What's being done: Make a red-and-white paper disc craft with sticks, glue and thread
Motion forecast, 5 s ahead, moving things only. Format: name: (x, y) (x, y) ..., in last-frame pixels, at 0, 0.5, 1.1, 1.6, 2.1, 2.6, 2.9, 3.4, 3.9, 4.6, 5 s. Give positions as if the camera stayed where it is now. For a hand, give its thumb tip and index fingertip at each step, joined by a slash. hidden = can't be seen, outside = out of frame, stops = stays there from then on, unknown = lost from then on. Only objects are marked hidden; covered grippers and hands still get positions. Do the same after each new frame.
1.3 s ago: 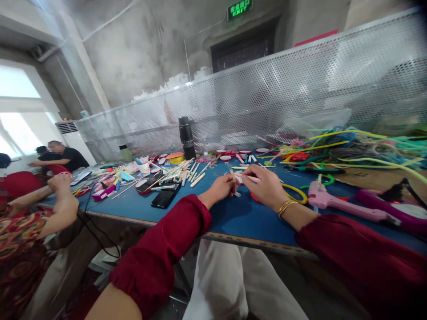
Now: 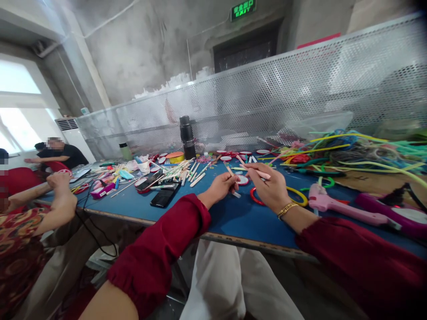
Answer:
pink pen-style craft knife: (257, 172) (253, 178) (250, 179) stops
right hand: (250, 168)/(244, 167) (244, 175)/(244, 176) (243, 176)/(242, 178) stops

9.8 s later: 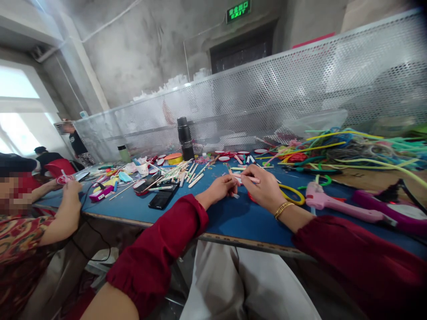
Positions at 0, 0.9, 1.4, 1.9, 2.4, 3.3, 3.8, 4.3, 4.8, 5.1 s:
pink pen-style craft knife: (250, 179) (251, 178) (251, 178) hidden hidden (244, 202) (250, 173) (234, 164) (229, 163) (230, 162)
left hand: (239, 179)/(237, 187) (239, 179)/(237, 187) (240, 179)/(238, 186) (240, 179)/(238, 186) (238, 180)/(238, 186) (232, 177)/(233, 185) (228, 175)/(230, 181) stops
right hand: (243, 176)/(244, 180) (243, 176)/(244, 180) (243, 175)/(245, 179) (243, 175)/(245, 179) (244, 171)/(245, 170) (255, 198)/(256, 202) (266, 171)/(262, 164) (244, 167)/(249, 172) (242, 168)/(244, 169) (241, 166)/(246, 168)

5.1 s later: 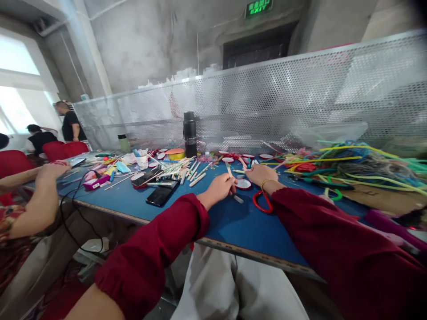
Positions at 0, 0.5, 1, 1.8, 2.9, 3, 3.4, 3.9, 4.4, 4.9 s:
flat wooden stick: (230, 172) (230, 172) (225, 167) (233, 163) (236, 162) (236, 162) (237, 163) (234, 164) stops
red-and-white paper disc: (243, 184) (243, 184) (241, 184) (235, 177) stops
left hand: (233, 179)/(236, 185) (234, 178)/(236, 185) (227, 172)/(231, 178) (228, 177)/(234, 178) (234, 181)/(239, 175) (236, 180)/(239, 174) (237, 171)/(236, 172) (238, 176)/(236, 174) stops
right hand: (246, 169)/(250, 172) (251, 168)/(251, 171) (247, 178)/(246, 178) (235, 170)/(237, 171) (237, 171)/(233, 170) (238, 171)/(234, 169) (238, 171)/(235, 170) (237, 172)/(232, 170) stops

